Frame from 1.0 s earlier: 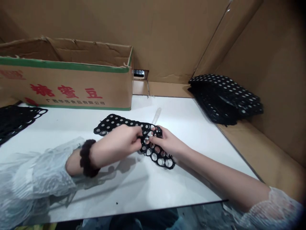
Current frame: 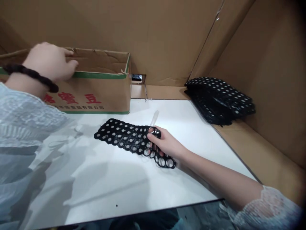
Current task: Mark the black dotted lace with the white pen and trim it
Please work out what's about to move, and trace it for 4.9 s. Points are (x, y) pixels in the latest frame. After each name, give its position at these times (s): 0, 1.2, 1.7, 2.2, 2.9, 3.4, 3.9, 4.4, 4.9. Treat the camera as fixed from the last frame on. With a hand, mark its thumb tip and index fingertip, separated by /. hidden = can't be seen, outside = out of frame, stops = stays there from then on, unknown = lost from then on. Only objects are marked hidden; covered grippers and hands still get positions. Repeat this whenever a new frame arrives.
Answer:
black dotted lace strip: (136, 140) (140, 143) (139, 145) (140, 139) (141, 141) (141, 139) (141, 136) stops
left hand: (78, 59)/(77, 54) (136, 124)/(130, 129) (145, 137)/(140, 143) (122, 118)/(123, 120) (142, 137)/(143, 140) (147, 141)/(147, 139) (130, 121)/(132, 122) (134, 142)/(142, 135) (145, 141)/(148, 142)
right hand: (148, 135)/(149, 135) (149, 137)/(150, 143) (145, 145)/(144, 145) (145, 141)/(152, 146) (146, 142)/(150, 149) (145, 142)/(148, 147) (145, 146)/(149, 148) (143, 146)/(147, 150) (145, 140)/(148, 149)

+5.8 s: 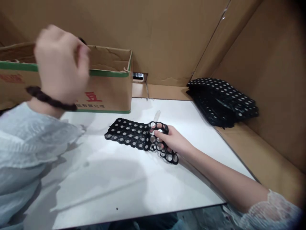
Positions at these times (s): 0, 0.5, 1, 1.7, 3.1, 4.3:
black dotted lace strip: (142, 137) (142, 137) (148, 144) (144, 141) stops
left hand: (89, 52)/(84, 51) (92, 56)/(83, 42) (151, 131)/(151, 128) (130, 104)/(132, 104) (84, 62)/(84, 48) (106, 82)/(101, 83)
right hand: (154, 132)/(152, 131) (155, 133)/(152, 129) (154, 138)/(151, 137) (155, 137)/(153, 139) (150, 136)/(152, 132) (145, 145)/(149, 141)

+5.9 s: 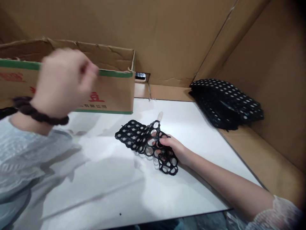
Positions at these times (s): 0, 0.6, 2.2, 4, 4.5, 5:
black dotted lace strip: (148, 142) (148, 142) (148, 143) (147, 146) (147, 144) (134, 151)
left hand: (111, 92)/(108, 95) (129, 121)/(126, 122) (123, 98)/(113, 99) (126, 91)/(128, 93) (133, 107)/(135, 102) (119, 143)/(117, 141)
right hand: (157, 141)/(151, 139) (151, 145)/(146, 148) (151, 145)/(147, 142) (153, 142)/(148, 142) (155, 142)/(149, 135) (161, 133)/(163, 141)

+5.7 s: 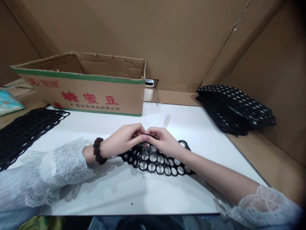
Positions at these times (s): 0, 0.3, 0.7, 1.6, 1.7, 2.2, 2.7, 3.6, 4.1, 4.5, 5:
black dotted lace strip: (153, 158) (154, 160) (155, 159) (157, 163) (157, 162) (158, 161) (160, 162) (162, 163) (161, 165) (163, 162) (163, 161)
left hand: (148, 137)/(145, 137) (140, 135)/(140, 136) (131, 119)/(132, 117) (138, 137)/(142, 136) (136, 133)/(140, 133) (133, 120)/(134, 119) (145, 142)/(146, 140) (146, 154)/(137, 148) (144, 150)/(137, 154) (94, 72)/(94, 65) (146, 152)/(137, 147)
right hand: (145, 137)/(145, 142) (143, 143)/(145, 145) (144, 142)/(146, 147) (142, 149)/(150, 149) (143, 146)/(148, 149) (144, 144)/(149, 148) (143, 142)/(146, 146) (145, 138)/(146, 139) (144, 139)/(147, 140) (145, 143)/(149, 141) (146, 140)/(148, 139)

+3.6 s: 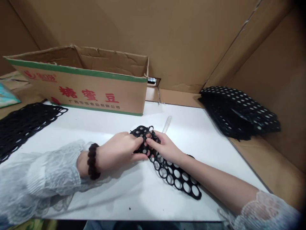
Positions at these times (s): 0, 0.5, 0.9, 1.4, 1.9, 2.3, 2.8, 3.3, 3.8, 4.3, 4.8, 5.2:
black dotted lace strip: (163, 165) (162, 167) (163, 164) (164, 163) (164, 166) (165, 168) (165, 166) (166, 167) (166, 168) (166, 169) stops
left hand: (146, 155)/(136, 148) (144, 151)/(137, 154) (94, 64)/(94, 58) (147, 152)/(136, 146) (145, 149)/(140, 151) (142, 150)/(144, 148) (140, 134)/(144, 131) (140, 135)/(144, 131) (145, 136)/(150, 130) (139, 127)/(142, 125) (134, 133)/(144, 126) (146, 138)/(149, 133)
right hand: (146, 138)/(147, 139) (145, 140)/(148, 140) (145, 143)/(150, 141) (146, 140)/(149, 139) (146, 143)/(148, 143) (145, 144)/(145, 142) (146, 140)/(144, 141) (149, 145)/(148, 145) (148, 136)/(148, 144) (147, 141)/(145, 147) (147, 142)/(146, 141) (146, 141)/(144, 145)

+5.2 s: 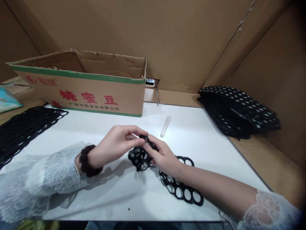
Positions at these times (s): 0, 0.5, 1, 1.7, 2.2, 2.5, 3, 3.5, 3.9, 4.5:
black dotted lace strip: (164, 172) (163, 169) (165, 164) (160, 172) (161, 171) (160, 173) (164, 167) (162, 168) (165, 168) (162, 169)
left hand: (145, 140)/(147, 135) (91, 57)/(92, 48) (144, 135)/(142, 136) (143, 136)/(145, 137) (145, 138)/(145, 140) (145, 142)/(146, 141) (130, 121)/(131, 124) (147, 142)/(147, 140) (129, 122)/(134, 123) (145, 144)/(147, 146)
right hand: (145, 144)/(143, 147) (149, 139)/(150, 146) (152, 138)/(149, 135) (147, 143)/(148, 150) (149, 135)/(151, 142) (143, 148)/(146, 145) (149, 141)/(156, 139) (148, 141)/(153, 138) (153, 138)/(157, 137) (152, 136)/(157, 137)

